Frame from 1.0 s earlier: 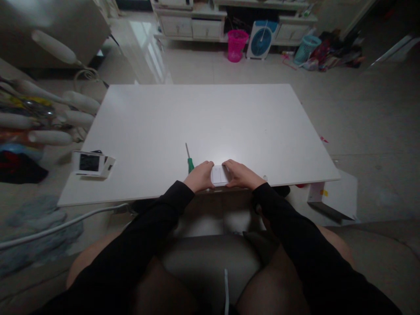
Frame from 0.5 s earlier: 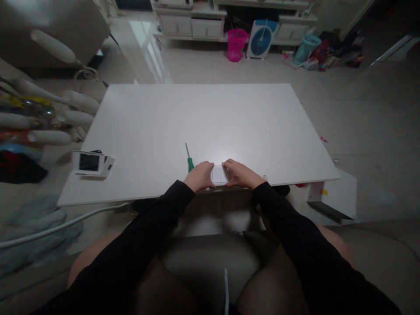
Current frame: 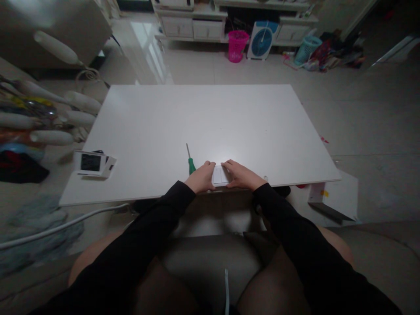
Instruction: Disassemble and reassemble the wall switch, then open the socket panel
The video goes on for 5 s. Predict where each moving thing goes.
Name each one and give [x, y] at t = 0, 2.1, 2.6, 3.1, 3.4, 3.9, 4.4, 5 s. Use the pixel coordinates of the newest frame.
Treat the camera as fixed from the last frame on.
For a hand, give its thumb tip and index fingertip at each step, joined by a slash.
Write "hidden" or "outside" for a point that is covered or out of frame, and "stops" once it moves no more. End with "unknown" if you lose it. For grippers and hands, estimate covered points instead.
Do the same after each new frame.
white wall switch: [220, 175] [302, 138] [295, 136] [300, 136] stops
black and white socket module: [91, 162] [91, 162] [91, 162] [91, 162] [91, 162] [95, 161] [147, 159] [216, 157]
white socket cover frame: [90, 163] [90, 163] [90, 163] [90, 163] [90, 163] [91, 162] [134, 162] [208, 161]
cream socket back box: [103, 167] [103, 167] [103, 167] [103, 167] [103, 167] [106, 166] [156, 166] [218, 166]
left hand: [213, 189]/[216, 168] [213, 171]/[216, 166] [216, 170]/[219, 168] [198, 142]/[203, 137] [185, 140]/[190, 133] [180, 138]/[185, 130] [195, 146]/[198, 143] [203, 157]/[206, 155]
right hand: [228, 186]/[219, 167] [298, 141]/[312, 129] [291, 131]/[304, 121] unknown

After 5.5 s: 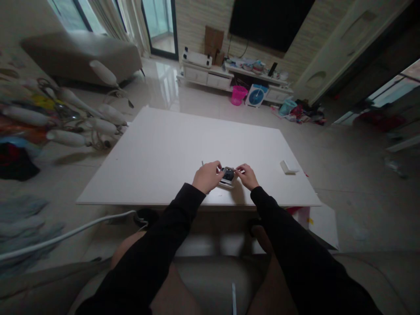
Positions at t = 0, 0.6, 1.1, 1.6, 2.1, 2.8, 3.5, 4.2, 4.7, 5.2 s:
black and white socket module: [228, 174] [229, 173] [227, 174] [231, 169] [243, 173] [240, 177] stops
white socket cover frame: [230, 174] [253, 175] [256, 174] [269, 170] stops
cream socket back box: [226, 183] [228, 182] [227, 173] stops
left hand: [222, 172]/[222, 171] [224, 185]/[224, 180] [221, 176]/[223, 175] [224, 173]/[226, 169] [235, 190]/[243, 187] [233, 178]/[229, 178] [234, 177]/[231, 179] [232, 175]/[228, 177] stops
right hand: [235, 170]/[236, 171] [256, 179]/[254, 178] [248, 185]/[247, 181] [245, 178]/[244, 175] [244, 175]/[245, 170] [240, 180]/[240, 169] [239, 181]/[237, 172] [244, 182]/[240, 173] stops

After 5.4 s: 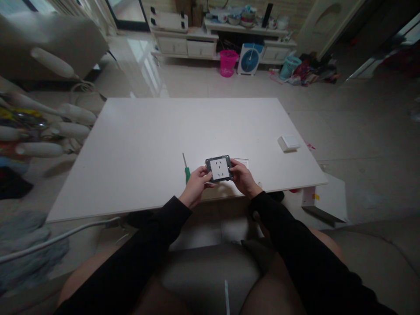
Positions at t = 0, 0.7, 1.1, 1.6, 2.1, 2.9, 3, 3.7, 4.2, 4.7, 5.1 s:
black and white socket module: [219, 168] [225, 170] [221, 170] [220, 168] [237, 159] [240, 166] stops
cream socket back box: [209, 164] [209, 164] [209, 164] [209, 164] [213, 171] [210, 177] [210, 177] [209, 176] [205, 178] [201, 179] [205, 177]
left hand: [216, 172]/[211, 173] [224, 180]/[223, 173] [224, 177]/[221, 173] [222, 179]/[216, 179] [211, 189]/[213, 179] [212, 194]/[212, 193] [212, 194]/[212, 193] [209, 196]/[209, 191] [209, 198]/[209, 193] [208, 198]/[209, 191] [206, 196]/[209, 192]
right hand: [230, 171]/[225, 165] [232, 168]/[226, 163] [223, 171]/[220, 162] [216, 184]/[217, 158] [232, 169]/[238, 153] [246, 174]/[240, 158] [244, 173]/[238, 158] [217, 178]/[213, 175] [213, 171]/[211, 172] stops

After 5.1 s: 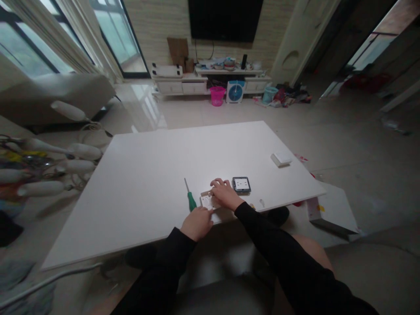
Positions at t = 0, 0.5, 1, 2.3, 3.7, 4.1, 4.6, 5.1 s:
black and white socket module: [241, 185] [241, 185] [241, 185] [239, 183] [222, 185] [221, 181] [223, 174] [223, 165]
green-handled screwdriver: [190, 195] [189, 194] [181, 196] [174, 198] stops
left hand: [210, 220]/[213, 215] [200, 218]/[203, 217] [187, 212]/[183, 210] [194, 204]/[190, 195] [214, 190]/[212, 184] [215, 183]/[216, 180] [214, 176]/[216, 171] [209, 165]/[212, 164]
right hand: [214, 194]/[212, 194] [225, 190]/[223, 189] [226, 188]/[225, 189] [231, 189]/[238, 176] [231, 182]/[219, 180] [231, 176]/[220, 173] [231, 171]/[221, 164] [221, 171]/[224, 159]

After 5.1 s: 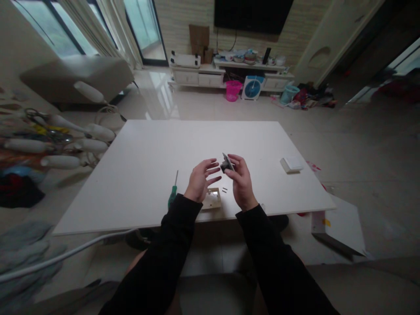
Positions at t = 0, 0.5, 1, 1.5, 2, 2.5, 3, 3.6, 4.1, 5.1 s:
black and white socket module: [227, 164] [220, 169] [220, 178] [233, 172] [239, 169] [238, 169] [235, 173] [217, 189] [213, 195] [213, 199]
cream socket back box: [211, 199] [211, 199] [211, 199] [210, 200] [211, 204] [213, 201] [212, 201] [212, 206] stops
left hand: [213, 161]/[217, 161] [218, 166]/[216, 161] [213, 173]/[214, 176] [199, 199]/[205, 197] [198, 203]/[200, 205] [204, 208]/[202, 207] [205, 209]/[204, 208] [213, 203]/[214, 175] [212, 205]/[214, 189] [210, 208]/[210, 198]
right hand: [225, 169]/[230, 157] [228, 167]/[231, 162] [228, 174]/[229, 170] [240, 169]/[242, 166] [246, 168]/[250, 166] [245, 169]/[248, 166] [243, 171]/[245, 168] [224, 184]/[225, 181] [222, 186]/[223, 181] [226, 184]/[226, 182]

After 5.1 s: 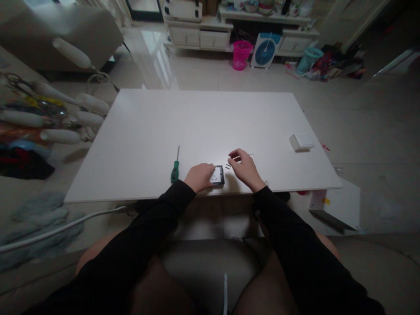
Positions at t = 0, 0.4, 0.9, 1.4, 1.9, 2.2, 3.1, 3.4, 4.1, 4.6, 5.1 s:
green-handled screwdriver: [176, 164] [176, 164] [176, 164] [176, 164] [176, 164] [179, 158] [199, 154] [201, 154] [209, 157] [207, 157] [206, 155]
small dark screw: [228, 168] [228, 168] [228, 168] [228, 168] [228, 168] [228, 168] [228, 167] [223, 158] [218, 161] [216, 163] [233, 149]
left hand: [212, 184]/[213, 174] [213, 185]/[213, 175] [213, 185]/[213, 174] [213, 186]/[213, 173] [185, 164]/[180, 155] [179, 171]/[177, 162] [203, 154]/[201, 152] [208, 156]/[208, 154] [221, 157]/[218, 161] [220, 155]/[213, 162] [207, 161]/[217, 148]
right hand: [230, 159]/[230, 158] [232, 160]/[231, 160] [232, 161]/[231, 161] [231, 162]/[230, 163] [233, 161]/[232, 162] [239, 157]/[237, 158] [231, 168]/[228, 169] [225, 160]/[225, 161] [218, 161]/[219, 162] [215, 164]/[218, 164] [234, 151]/[230, 150]

